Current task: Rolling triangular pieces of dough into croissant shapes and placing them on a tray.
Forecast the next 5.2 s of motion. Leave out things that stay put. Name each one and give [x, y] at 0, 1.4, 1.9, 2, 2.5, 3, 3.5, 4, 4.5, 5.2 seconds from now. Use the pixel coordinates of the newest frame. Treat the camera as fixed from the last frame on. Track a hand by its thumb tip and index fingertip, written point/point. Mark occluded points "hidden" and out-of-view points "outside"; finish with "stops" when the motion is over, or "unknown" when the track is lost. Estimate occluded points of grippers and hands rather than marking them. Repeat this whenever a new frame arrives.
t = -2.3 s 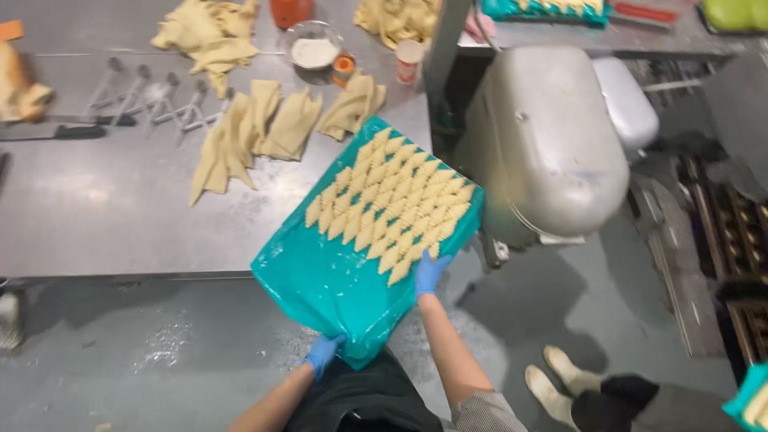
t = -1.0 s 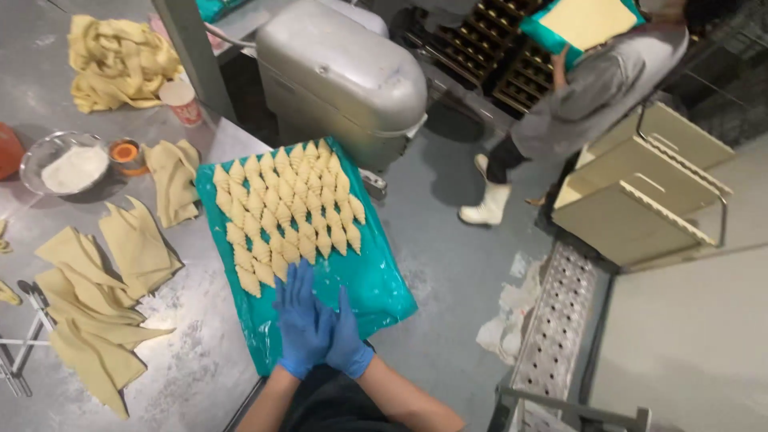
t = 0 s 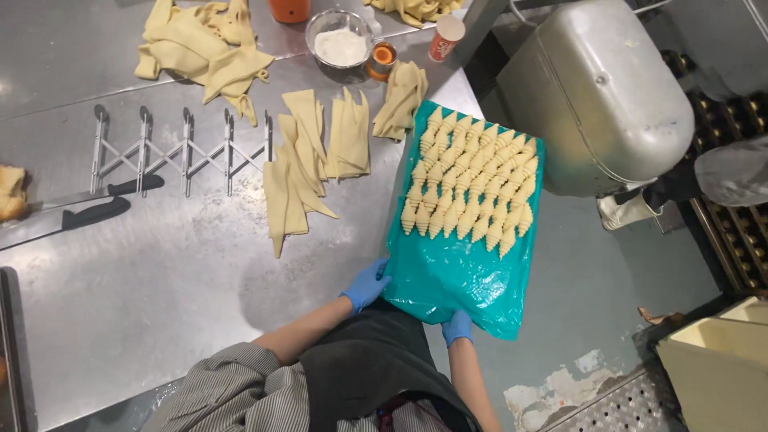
tray lined with teal plastic: [466, 218] [458, 201] stops
croissant dough piece: [276, 206] [248, 211] [257, 283] [249, 297] [231, 301] [227, 302] [218, 287] [217, 282] [218, 285] [231, 287]
left hand: [390, 277]/[388, 262] [241, 214]/[226, 204] [239, 321]/[265, 298] [217, 339]/[252, 314] [242, 314]/[247, 299] [243, 322]/[250, 314] [257, 318]/[264, 312] [265, 307]/[269, 305] [261, 300]/[270, 304] [257, 331]/[244, 325]
right hand: [452, 301]/[451, 291] [390, 225]/[384, 233] [261, 287]/[250, 287] [255, 296]/[243, 297] [228, 314]/[221, 307] [198, 288]/[200, 284] [149, 241]/[155, 243] [136, 238]/[141, 238] [133, 244]/[121, 234] [276, 320]/[267, 311]

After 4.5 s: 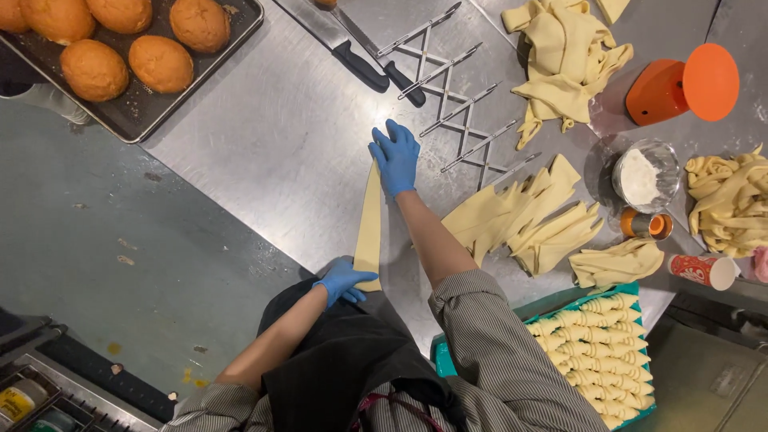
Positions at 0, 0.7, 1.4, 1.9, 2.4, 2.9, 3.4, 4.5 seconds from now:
croissant dough piece: [368, 230] [374, 246] [374, 238] [375, 235] [376, 234] [377, 225] [374, 225] [398, 255]
left hand: [376, 275]/[371, 278] [361, 302]/[360, 289] [358, 295]/[364, 289] [357, 314]/[365, 283] [370, 297]/[373, 263] [378, 291]/[375, 255] [376, 293]/[380, 256] [392, 253]/[401, 238]
right hand: [371, 146]/[374, 131] [374, 306]/[379, 296] [375, 291]/[381, 282] [372, 305]/[377, 282] [368, 302]/[380, 273] [368, 282]/[375, 254] [391, 257]/[398, 232] [410, 260]/[414, 270]

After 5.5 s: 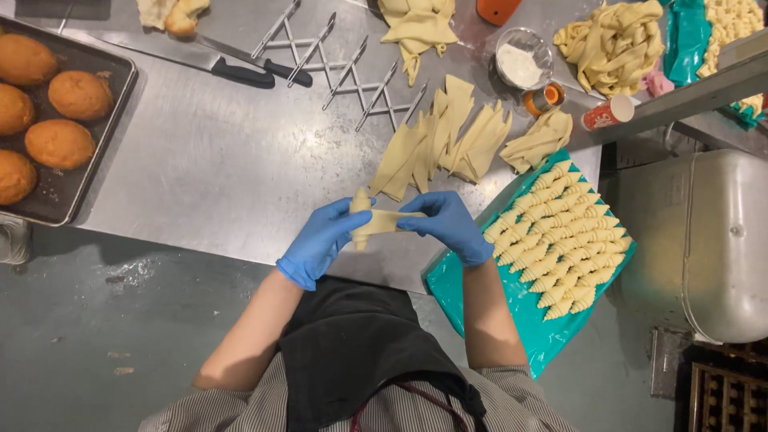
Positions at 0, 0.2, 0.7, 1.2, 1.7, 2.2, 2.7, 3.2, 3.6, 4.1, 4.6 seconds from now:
croissant dough piece: [366, 220] [369, 217] [353, 221] [355, 218] [344, 215] [363, 212] [447, 225] [512, 279] [585, 304] stops
left hand: [364, 215]/[372, 203] [374, 221]/[381, 205] [357, 221]/[365, 204] [365, 222]/[370, 205] [352, 220]/[356, 205] [360, 220]/[365, 200] [424, 226]/[437, 217] [493, 262]/[497, 285] [418, 230]/[413, 251] [414, 241]/[416, 257] [405, 234]/[397, 257]
right hand: [403, 227]/[401, 219] [400, 222]/[401, 216] [395, 226]/[391, 213] [392, 222]/[388, 207] [390, 212]/[389, 203] [386, 220]/[386, 209] [450, 239]/[446, 231] [499, 297]/[490, 271] [569, 301]/[578, 311] [584, 334]/[590, 330] [454, 199]/[457, 190]

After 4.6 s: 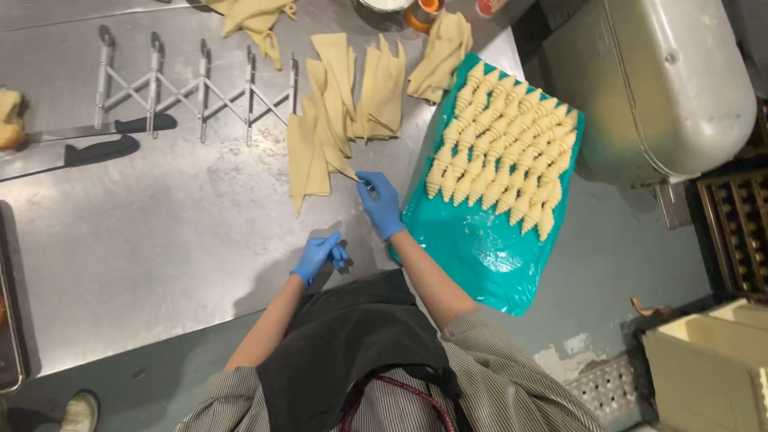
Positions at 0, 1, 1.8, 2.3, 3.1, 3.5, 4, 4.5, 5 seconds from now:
croissant dough piece: [299, 160] [292, 155] [286, 238] [273, 263] [228, 251] [231, 237] [234, 224] [226, 222] [242, 219]
left hand: [338, 233]/[341, 257] [258, 196]/[283, 192] [264, 246]/[279, 239] [279, 273]/[281, 260] [255, 287]/[264, 284] [268, 280]/[276, 281] [276, 264]/[282, 270] [272, 260]/[265, 276] [267, 286]/[256, 290]
right hand: [360, 184]/[359, 174] [291, 137]/[300, 114] [297, 229]/[286, 247] [242, 276]/[232, 267] [147, 194]/[154, 202] [131, 163]/[138, 169] [124, 143]/[127, 147] [115, 149]/[114, 145] [231, 212]/[226, 206]

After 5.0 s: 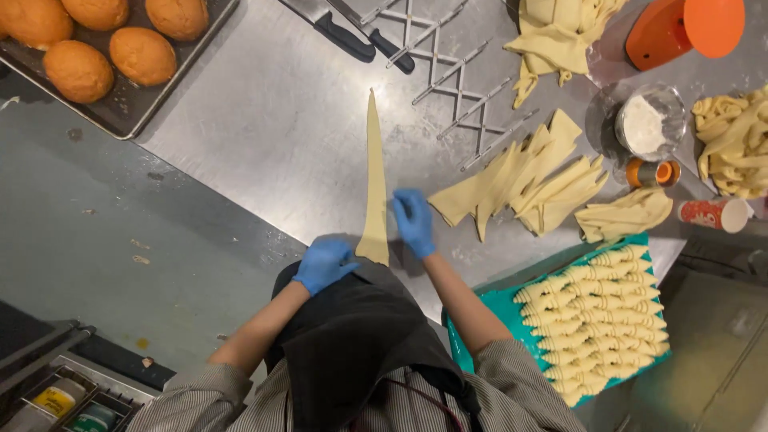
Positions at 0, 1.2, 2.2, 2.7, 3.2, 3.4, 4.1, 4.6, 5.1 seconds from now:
croissant dough piece: [376, 198] [372, 202] [373, 194] [373, 197] [373, 187] [371, 196] [373, 183] [383, 245] [384, 269]
left hand: [358, 270]/[344, 263] [365, 257]/[360, 254] [364, 276]/[371, 250] [370, 269]/[381, 248] [371, 268]/[377, 235] [366, 274]/[383, 252] [385, 220]/[388, 203] [370, 239]/[381, 225] [388, 273]/[394, 246]
right hand: [395, 202]/[396, 195] [384, 255]/[386, 250] [370, 275]/[378, 247] [376, 258]/[381, 231] [382, 256]/[381, 229] [388, 251]/[394, 224] [401, 236]/[415, 209] [391, 255]/[396, 258] [405, 279]/[413, 282]

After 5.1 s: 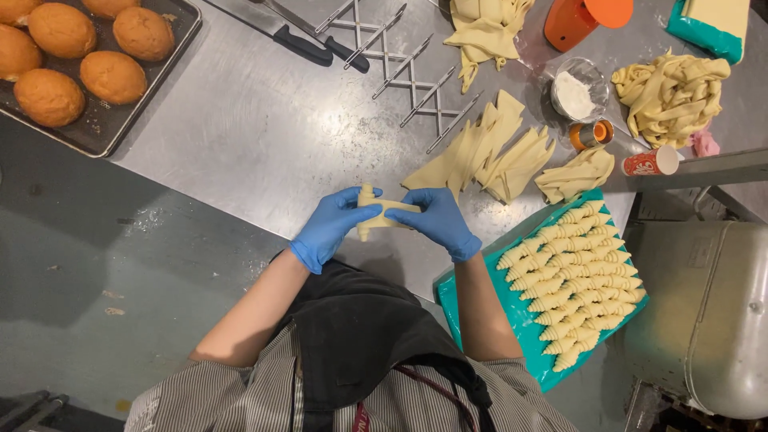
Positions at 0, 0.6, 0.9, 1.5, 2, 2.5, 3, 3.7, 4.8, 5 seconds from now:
croissant dough piece: [371, 212] [382, 212] [380, 210] [385, 216] [378, 211] [380, 210] [374, 211] [385, 205] [507, 293] [504, 270]
left hand: [375, 213]/[377, 195] [384, 219]/[389, 198] [383, 214]/[391, 197] [385, 219]/[391, 203] [384, 215]/[388, 196] [387, 217]/[392, 200] [383, 220]/[386, 195] [383, 216]/[387, 191] [417, 235]/[415, 251] [409, 239]/[413, 246]
right hand: [391, 215]/[400, 219] [398, 219]/[406, 220] [401, 220]/[405, 219] [412, 226]/[409, 217] [414, 217]/[412, 206] [411, 216]/[410, 205] [417, 213]/[415, 205] [413, 212]/[409, 203] [500, 289]/[501, 289] [495, 266]/[502, 271]

